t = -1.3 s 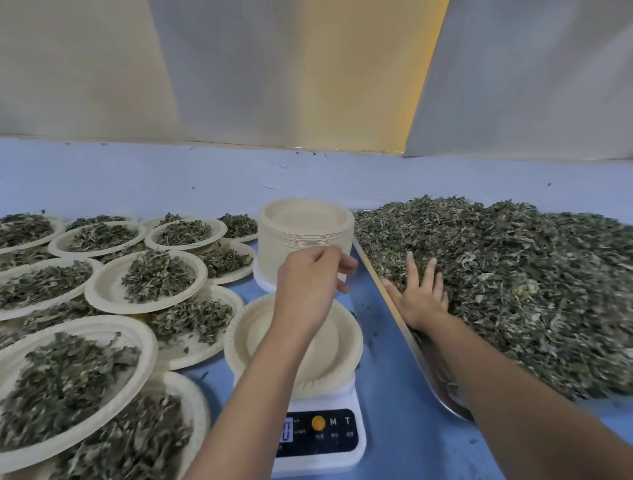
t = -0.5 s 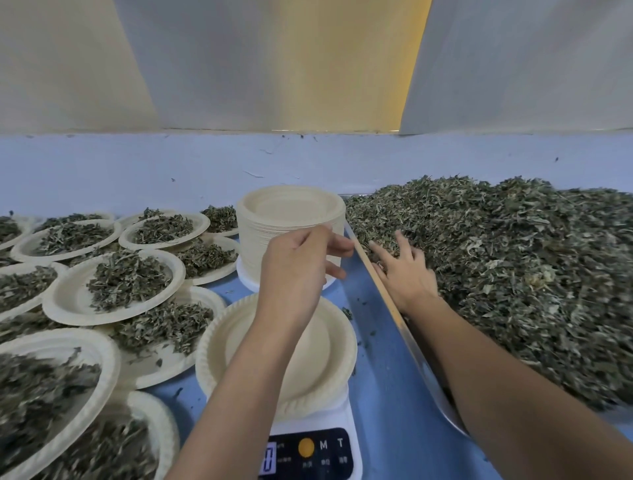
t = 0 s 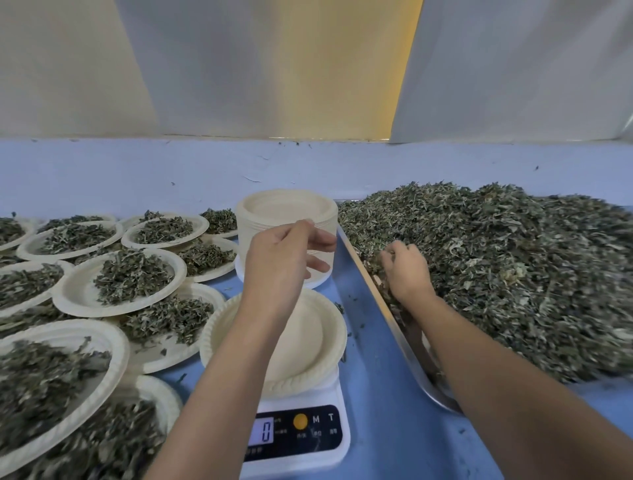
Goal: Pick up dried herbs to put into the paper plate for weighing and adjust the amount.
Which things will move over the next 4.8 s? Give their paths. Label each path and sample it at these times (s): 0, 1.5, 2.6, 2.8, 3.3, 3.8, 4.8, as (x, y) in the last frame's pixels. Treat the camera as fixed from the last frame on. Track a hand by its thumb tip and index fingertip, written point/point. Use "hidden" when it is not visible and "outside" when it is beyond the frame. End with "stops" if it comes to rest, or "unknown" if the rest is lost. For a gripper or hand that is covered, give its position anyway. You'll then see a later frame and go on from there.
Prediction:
handful of dried green herbs: (398, 259) (277, 290) (286, 275) (283, 280) (287, 272) (285, 264) (292, 258)
left hand: (307, 222)/(333, 242) (225, 212)/(259, 232) (225, 219)/(258, 238) (223, 220)/(258, 238) (222, 222)/(255, 239) (219, 224)/(251, 239) (224, 242)/(244, 244)
right hand: (386, 247)/(388, 251) (272, 270)/(247, 270) (265, 284)/(262, 246) (279, 264)/(261, 243) (267, 269)/(269, 241) (282, 248)/(267, 236) (288, 238)/(280, 223)

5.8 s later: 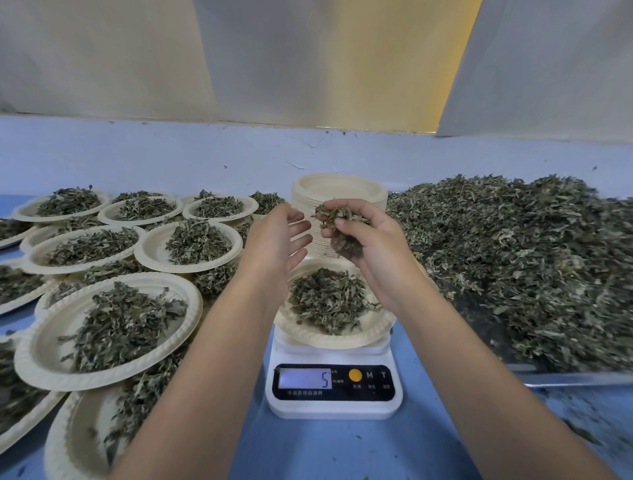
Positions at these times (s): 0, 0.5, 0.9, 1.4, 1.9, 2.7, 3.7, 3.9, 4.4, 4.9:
handful of dried green herbs: (343, 229) (345, 229) (340, 230) (330, 225) (315, 230) (324, 236) (327, 233) (401, 230) (495, 254) hidden
left hand: (294, 213)/(308, 214) (292, 213)/(309, 214) (293, 215)/(310, 214) (295, 217)/(310, 215) (300, 207)/(313, 211) (324, 221)/(334, 217) (326, 219)/(334, 211) (399, 208)/(411, 210) (494, 241)/(507, 260) (435, 242)/(458, 246)
right hand: (334, 223)/(323, 208) (337, 220)/(327, 200) (332, 222)/(320, 205) (325, 223)/(313, 212) (311, 242)/(288, 224) (320, 230)/(304, 203) (343, 212)/(332, 204) (403, 205)/(388, 202) (505, 242)/(498, 224) (457, 236)/(457, 220)

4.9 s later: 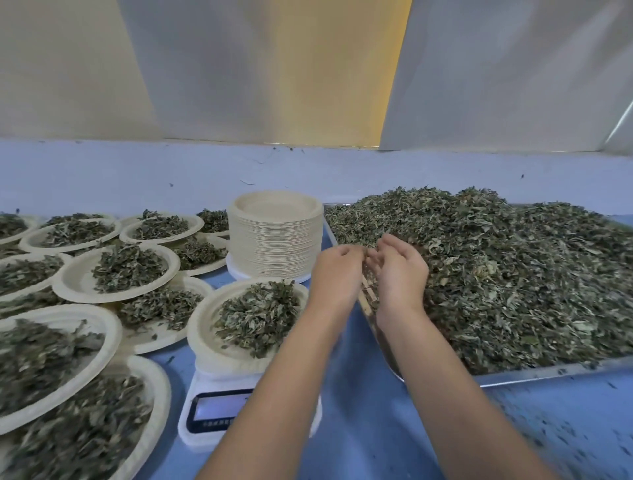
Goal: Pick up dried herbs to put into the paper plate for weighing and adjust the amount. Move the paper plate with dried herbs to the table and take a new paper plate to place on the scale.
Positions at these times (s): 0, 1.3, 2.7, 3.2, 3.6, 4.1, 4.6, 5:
beige paper plate: (254, 325) (218, 306) outside outside outside outside stops
beige paper plate: (276, 207) (276, 207) (276, 207) (276, 207) (276, 207) (276, 207) (276, 207) (276, 190)
left hand: (359, 257)/(376, 261) (164, 301)/(170, 256) outside unknown
right hand: (383, 249)/(383, 234) (276, 260)/(277, 244) (22, 232)/(12, 238) (35, 240)/(45, 243) (71, 239)/(59, 232) (213, 195)/(206, 195) (262, 215)/(259, 221) (269, 208)/(256, 201)

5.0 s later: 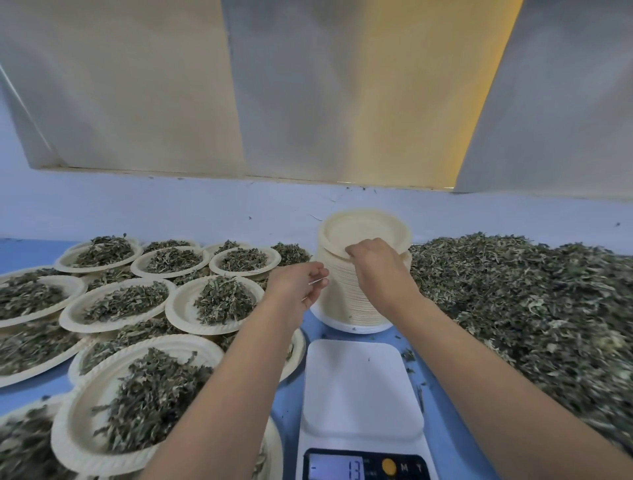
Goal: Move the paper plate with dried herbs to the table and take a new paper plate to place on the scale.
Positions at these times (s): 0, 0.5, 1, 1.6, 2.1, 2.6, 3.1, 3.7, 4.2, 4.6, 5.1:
beige paper plate: (364, 235) (330, 249) (349, 326) (356, 375) (363, 380) stops
left hand: (317, 270)/(325, 266) (291, 264)/(295, 275) (277, 287)/(286, 311) (287, 331)/(288, 347) (289, 306)/(302, 322) (328, 300)/(348, 311) (400, 295)/(422, 304) (430, 302)/(456, 317) (406, 293)/(427, 302) stops
right hand: (363, 255)/(348, 247) (337, 264)/(339, 245) (400, 300)/(397, 291) (402, 328)/(424, 348) (406, 307)/(400, 315) (456, 312)/(457, 288) (452, 343)/(469, 322) (484, 336)/(506, 335) (457, 320)/(463, 304) (447, 330)/(454, 311) (484, 303)/(488, 295)

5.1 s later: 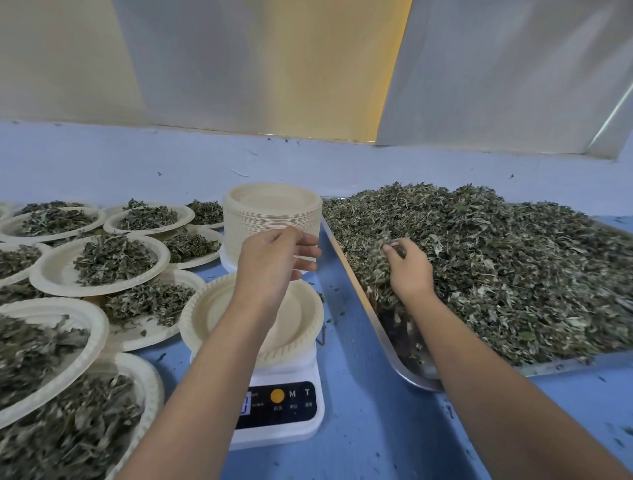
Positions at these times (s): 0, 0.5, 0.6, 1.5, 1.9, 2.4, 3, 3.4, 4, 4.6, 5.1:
handful of dried green herbs: (394, 262) (397, 266) (396, 267) (300, 228) (248, 266) (249, 268) (258, 233) (256, 251) (257, 240) (257, 222) (235, 242)
left hand: (297, 232)/(317, 241) (299, 236)/(318, 245) (299, 238)/(318, 245) (212, 232)/(229, 228) (195, 220)/(214, 219) (197, 235)/(209, 226) (194, 240)/(207, 230) (192, 239)/(205, 228) (193, 243)/(205, 232) (195, 221)/(219, 221) (224, 209)/(234, 216)
right hand: (388, 243)/(394, 236) (412, 269)/(415, 247) (413, 273)/(415, 249) (306, 212)/(297, 192) (226, 238)/(227, 233) (228, 236)/(234, 240) (246, 205)/(248, 201) (240, 221)/(243, 226) (240, 216)/(236, 215) (243, 214)/(240, 209) (214, 211)/(217, 227)

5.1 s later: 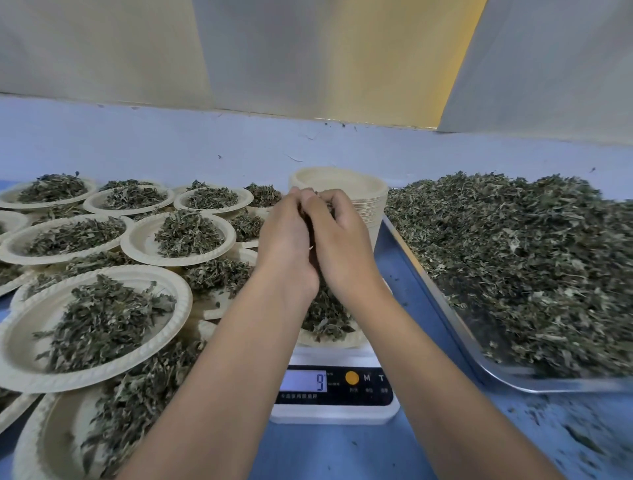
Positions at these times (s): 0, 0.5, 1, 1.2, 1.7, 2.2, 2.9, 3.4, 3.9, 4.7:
small clump of dried green herbs: hidden hidden hidden hidden (322, 287) (306, 281) (348, 222) (320, 237) (287, 226) (276, 230)
left hand: (303, 189)/(316, 196) (418, 199)/(428, 197) (474, 238)/(458, 247) (462, 238)/(483, 245) (278, 203)/(299, 191) (274, 207)/(297, 194) (309, 211)/(329, 220) (312, 196)/(345, 208) (275, 191)/(294, 198) (263, 201)/(281, 206)
right hand: (299, 190)/(300, 207) (425, 189)/(422, 197) (477, 246)/(460, 244) (469, 263)/(457, 243) (308, 225)/(317, 221) (286, 273)/(308, 265) (367, 186)/(344, 206) (317, 205)/(310, 218) (329, 206)/(310, 212) (313, 267)/(305, 287)

